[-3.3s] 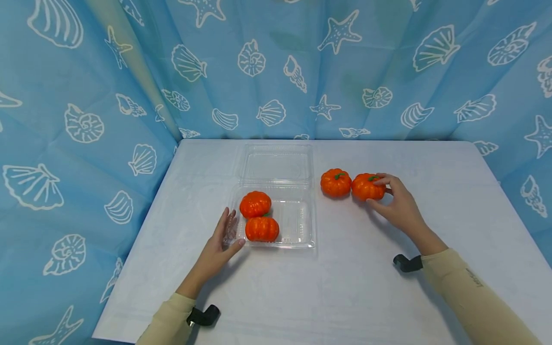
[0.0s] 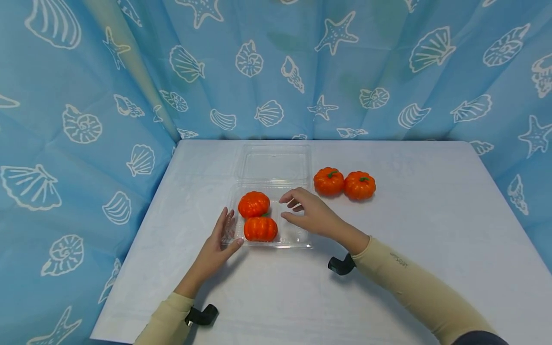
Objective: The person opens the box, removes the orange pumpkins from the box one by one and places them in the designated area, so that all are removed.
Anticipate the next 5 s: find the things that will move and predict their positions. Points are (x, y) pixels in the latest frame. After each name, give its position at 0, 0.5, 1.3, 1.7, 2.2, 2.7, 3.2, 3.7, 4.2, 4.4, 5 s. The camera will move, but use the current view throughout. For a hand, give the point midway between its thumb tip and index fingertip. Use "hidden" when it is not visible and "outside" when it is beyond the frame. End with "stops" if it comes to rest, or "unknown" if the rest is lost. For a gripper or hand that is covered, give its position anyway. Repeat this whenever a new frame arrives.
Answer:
small orange pumpkin: (260, 229) (260, 229) (265, 228) (280, 224) (281, 224) (280, 220) (286, 211) (298, 203) (315, 197) (322, 196) (331, 204)
right hand: (286, 208) (269, 218) (271, 224) (283, 222) (284, 222) (285, 220) (293, 211) (304, 205) (321, 200) (328, 199) (335, 207)

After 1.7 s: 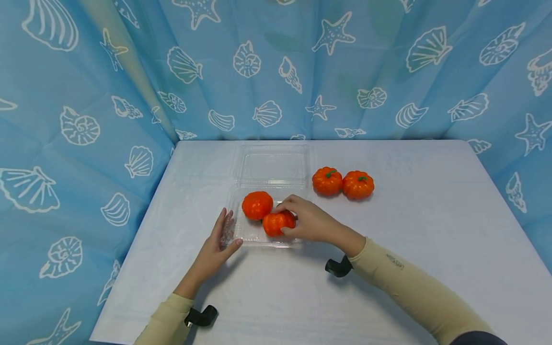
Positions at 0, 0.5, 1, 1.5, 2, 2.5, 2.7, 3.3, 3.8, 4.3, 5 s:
small orange pumpkin: (279, 224) (280, 224) (279, 220) (285, 211) (296, 202) (313, 196) (321, 196) (329, 204) stops
right hand: (282, 222) (283, 222) (284, 220) (291, 211) (303, 205) (319, 200) (326, 199) (334, 207) (334, 214) (336, 215) (334, 209)

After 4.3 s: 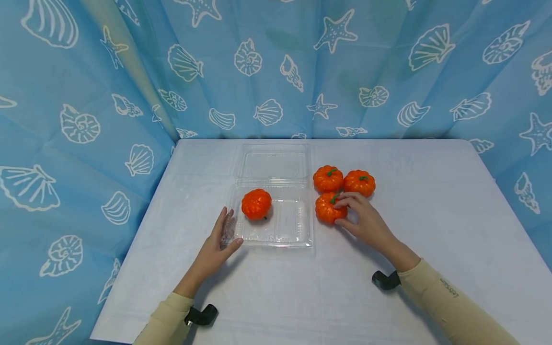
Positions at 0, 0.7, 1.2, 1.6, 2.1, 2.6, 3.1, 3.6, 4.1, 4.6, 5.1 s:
right hand: (337, 214) (336, 209) (317, 203) (301, 194) (280, 192) (267, 191) (261, 199) (260, 208) (268, 210) (259, 218) (264, 215)

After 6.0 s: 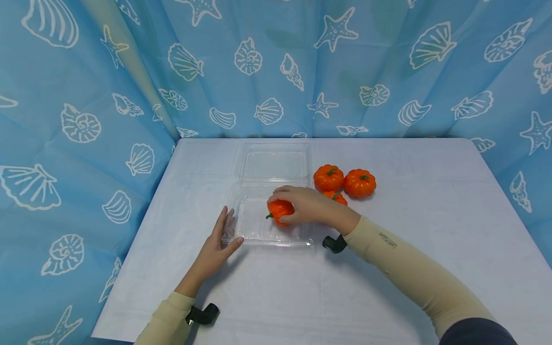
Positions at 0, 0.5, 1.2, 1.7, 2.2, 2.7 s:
small orange pumpkin: (281, 211) (288, 209) (287, 202) (299, 196) (330, 191) (360, 194)
right hand: (279, 211) (289, 207) (293, 201) (308, 195) (340, 189) (371, 193)

